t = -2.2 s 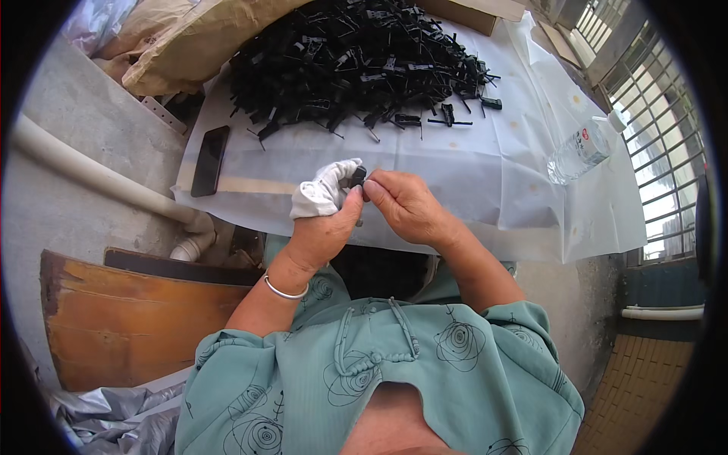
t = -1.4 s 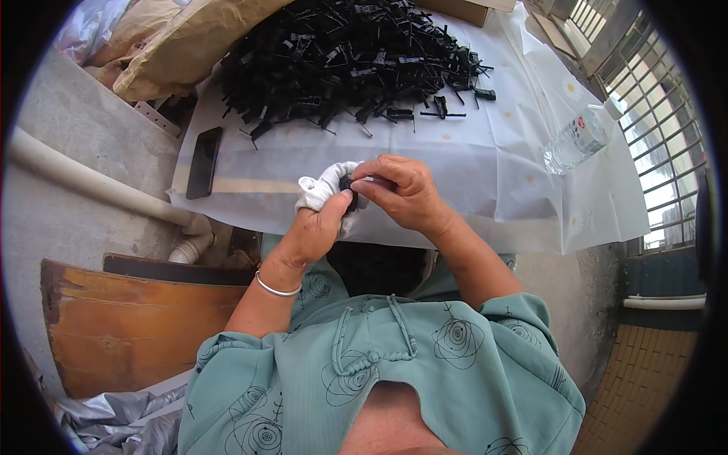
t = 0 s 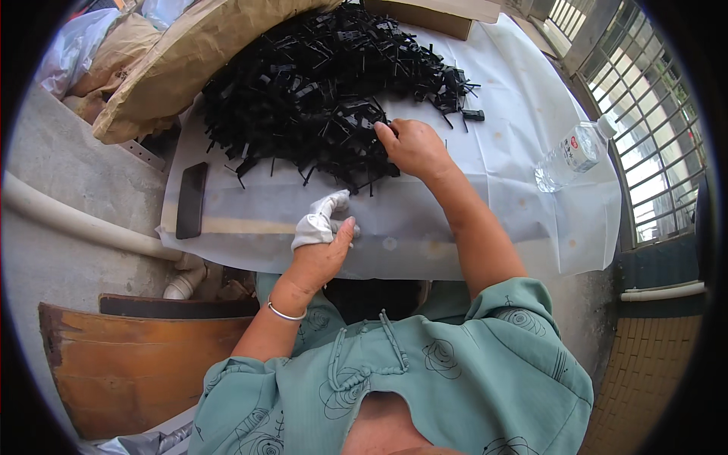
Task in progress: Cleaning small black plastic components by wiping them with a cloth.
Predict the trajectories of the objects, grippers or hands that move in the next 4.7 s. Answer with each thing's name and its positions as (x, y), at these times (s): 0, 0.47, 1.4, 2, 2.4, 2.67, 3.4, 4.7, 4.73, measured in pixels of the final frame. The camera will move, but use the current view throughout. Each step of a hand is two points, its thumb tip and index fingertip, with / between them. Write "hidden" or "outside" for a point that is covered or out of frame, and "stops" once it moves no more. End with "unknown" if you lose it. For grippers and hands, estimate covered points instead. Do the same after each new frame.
white cloth: (317, 222) (315, 224) (316, 234) (302, 232) (319, 235) (314, 234) (312, 222) (314, 231) (317, 234)
black plastic component: hidden hidden (356, 219) (334, 216) (346, 228) (338, 229) hidden hidden hidden
black plastic component: hidden hidden hidden hidden hidden hidden (347, 200) (340, 225) (343, 228)
left hand: (353, 222)/(346, 199) (347, 219)/(345, 203) (357, 231)/(356, 206) (343, 226)/(338, 204) (348, 238)/(354, 209) (345, 238)/(354, 217) (346, 213)/(337, 187) (343, 229)/(347, 202) (346, 233)/(351, 206)
right hand: (380, 128)/(393, 139) (376, 140)/(387, 134) (359, 214)/(372, 212) (359, 231)/(359, 228) (358, 239)/(363, 231) (357, 237)/(366, 241) (375, 221)/(380, 215) (364, 236)/(367, 229) (362, 237)/(366, 231)

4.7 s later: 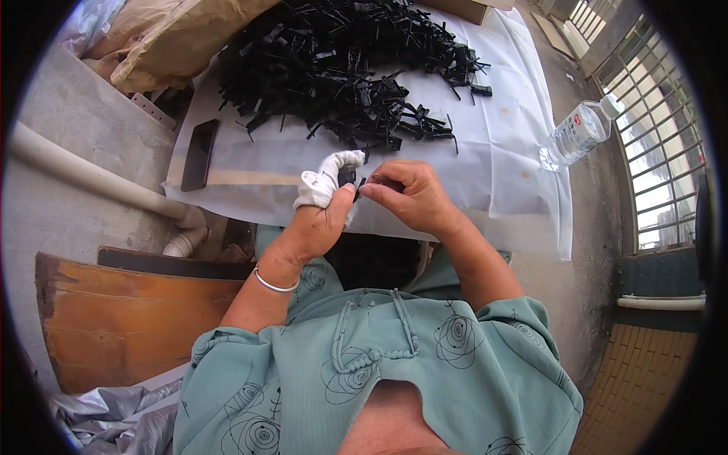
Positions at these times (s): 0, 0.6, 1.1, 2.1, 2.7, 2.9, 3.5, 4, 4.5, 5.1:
white cloth: (322, 182) (322, 190) (308, 168) (321, 173) (311, 170) (319, 172) (332, 184) (335, 191) (338, 192) (325, 179)
black plastic component: hidden hidden hidden (357, 163) (341, 160) (341, 164) (358, 183) (358, 185) (363, 186) hidden
left hand: (351, 182)/(358, 157) (356, 195)/(359, 177) (343, 158)/(335, 146) (361, 174)/(361, 157) (351, 167)/(346, 147) (348, 169)/(350, 148) (367, 196)/(374, 174) (359, 196)/(369, 180) (364, 200)/(374, 183) (355, 178)/(366, 160)
right hand: (367, 189)/(370, 184) (354, 180)/(363, 187) (372, 148)/(371, 141) (367, 162)/(375, 175) (371, 180)/(371, 179) (371, 187)/(372, 179) (363, 182)/(374, 194) (361, 191)/(367, 203) (368, 191)/(373, 207) (400, 152)/(405, 138)

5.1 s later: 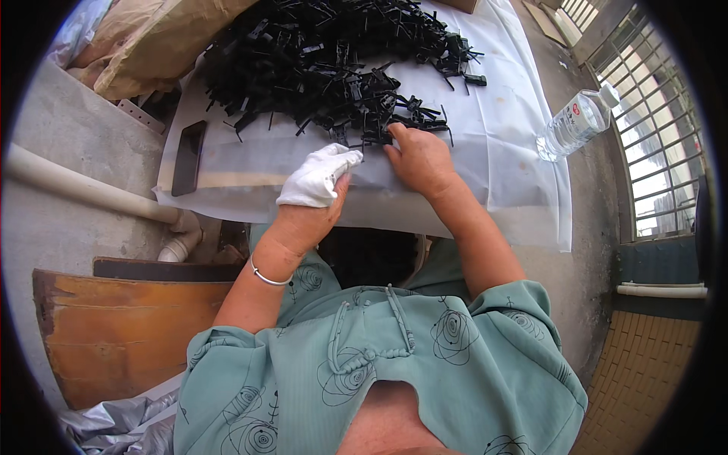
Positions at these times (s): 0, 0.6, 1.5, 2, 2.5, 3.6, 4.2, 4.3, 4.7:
white cloth: (316, 177) (319, 174) (305, 174) (318, 185) (301, 183) (315, 179) (321, 177) (320, 175) (330, 193)
black plastic component: hidden (361, 169) (329, 165) (343, 179) hidden hidden hidden hidden hidden
black plastic component: (341, 139) (341, 139) (341, 139) (341, 139) (341, 139) (351, 168) (349, 174) (346, 172) (361, 202)
left hand: (347, 175)/(358, 157) (355, 175)/(360, 158) (336, 174)/(337, 149) (349, 190)/(354, 170) (337, 177)/(334, 160) (353, 174)/(349, 151) (354, 182)/(365, 163) (354, 180)/(362, 163) (362, 198)/(366, 178)
right hand: (393, 146)/(398, 131) (357, 180)/(370, 174) (365, 191)/(362, 178) (355, 187)/(363, 194) (366, 159)/(375, 161) (360, 166)/(362, 180) (365, 172)/(372, 172) (363, 176)/(369, 181) (413, 147)/(417, 159)

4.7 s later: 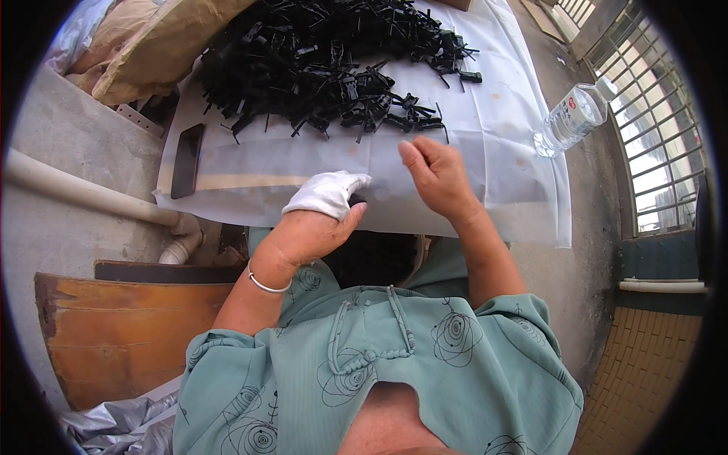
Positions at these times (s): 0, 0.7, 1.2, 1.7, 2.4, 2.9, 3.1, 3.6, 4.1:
white cloth: (325, 193) (328, 179) (346, 231) (317, 183) (315, 197) (316, 202) (302, 187) (310, 184) (321, 195)
black plastic component: hidden (392, 160) (399, 231) (376, 212) (345, 187) (344, 192) (332, 173) (337, 181) (344, 186)
left hand: (357, 198)/(361, 178) (362, 181)/(362, 166) (378, 249)/(392, 239) (355, 175)/(357, 159) (355, 190)/(349, 168) (355, 195)/(350, 179) (342, 184)/(336, 163) (340, 186)/(347, 160) (348, 195)/(354, 175)
right hand: (407, 146)/(412, 158) (412, 158)/(420, 154) (394, 223)/(400, 218) (352, 192)/(354, 180) (352, 177)/(358, 194) (351, 182)/(358, 199) (359, 183)/(362, 191) (365, 197)/(369, 188) (351, 188)/(359, 198)

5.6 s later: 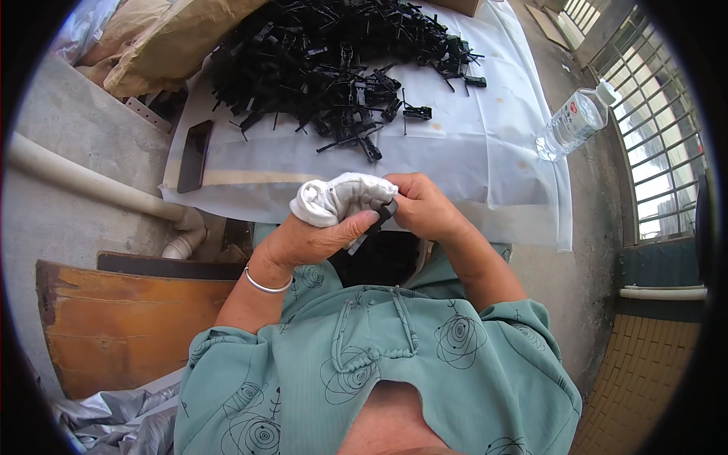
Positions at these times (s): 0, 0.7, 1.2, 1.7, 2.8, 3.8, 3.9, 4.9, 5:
white cloth: (336, 198) (317, 193) (318, 198) (319, 186) (327, 198) (327, 184) (324, 181) (307, 184) (301, 179)
black plastic component: (380, 217) (362, 180) (349, 186) (346, 179) (351, 193) hidden hidden hidden hidden
black plastic component: (370, 150) (370, 150) (370, 150) (370, 150) (370, 150) (374, 185) (369, 184) (340, 173) (331, 165)
left hand: (367, 208)/(377, 196) (357, 190)/(362, 171) (356, 194)/(351, 169) (349, 183)/(352, 155) (355, 205)/(365, 186) (366, 199)/(375, 175) (365, 196)/(371, 173) (347, 179)/(342, 155) (339, 174)/(336, 154)
right hand: (379, 188)/(377, 200) (363, 185)/(377, 183) (356, 182)/(360, 197) (373, 190)/(373, 181) (362, 194)/(365, 208) (381, 196)/(385, 174) (381, 190)/(385, 164) (361, 176)/(360, 184) (362, 191)/(363, 190)

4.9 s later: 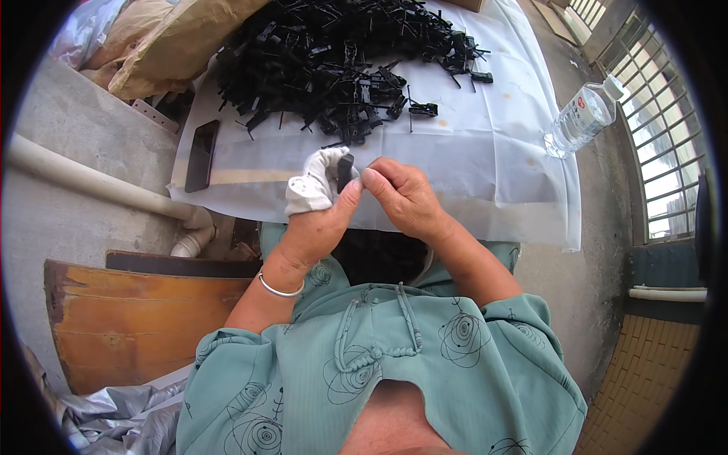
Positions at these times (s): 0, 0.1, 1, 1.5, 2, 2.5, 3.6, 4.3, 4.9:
white cloth: (312, 183) (306, 178) (318, 197) (310, 159) (314, 171) (311, 172) (318, 183) (336, 189) (320, 177)
black plastic component: hidden hidden hidden (343, 142) (352, 161) (343, 161) (341, 173) hidden hidden
black plastic component: hidden hidden hidden hidden hidden hidden hidden (376, 155) (360, 167)
left hand: (352, 178)/(347, 154) (344, 173)/(340, 152) (344, 194)/(345, 172) (342, 149)/(335, 132) (352, 171)/(355, 150) (351, 168)/(346, 144) (349, 187)/(352, 166) (345, 160)/(367, 164) (361, 180)/(362, 158)
right hand: (365, 174)/(365, 183) (367, 190)/(369, 188) (345, 184)/(353, 195) (370, 162)/(369, 157) (359, 157)/(371, 170) (358, 159)/(356, 172) (350, 172)/(360, 182) (398, 162)/(391, 139) (364, 160)/(373, 170)

